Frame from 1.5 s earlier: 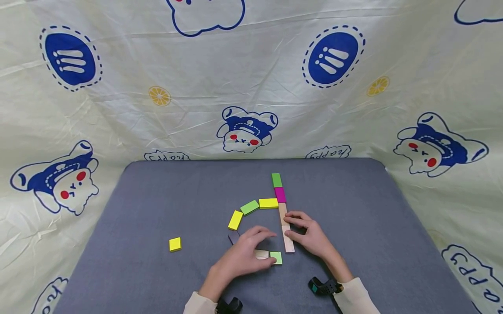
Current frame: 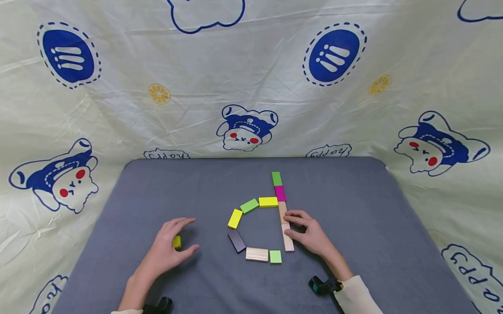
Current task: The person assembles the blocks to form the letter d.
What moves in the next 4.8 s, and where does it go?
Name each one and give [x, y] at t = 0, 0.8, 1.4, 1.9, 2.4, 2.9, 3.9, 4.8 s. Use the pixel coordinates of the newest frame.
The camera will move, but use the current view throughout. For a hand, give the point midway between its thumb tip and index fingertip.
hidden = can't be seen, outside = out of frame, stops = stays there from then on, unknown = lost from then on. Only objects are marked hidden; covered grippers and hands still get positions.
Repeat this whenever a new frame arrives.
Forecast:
small yellow square block: [177, 242] [177, 242] [174, 243] [178, 243] [197, 238] [220, 236] [256, 244] [284, 254]
left hand: [207, 232] [190, 233] [189, 241] [193, 241] [211, 238] [234, 236] [269, 244] [294, 252]

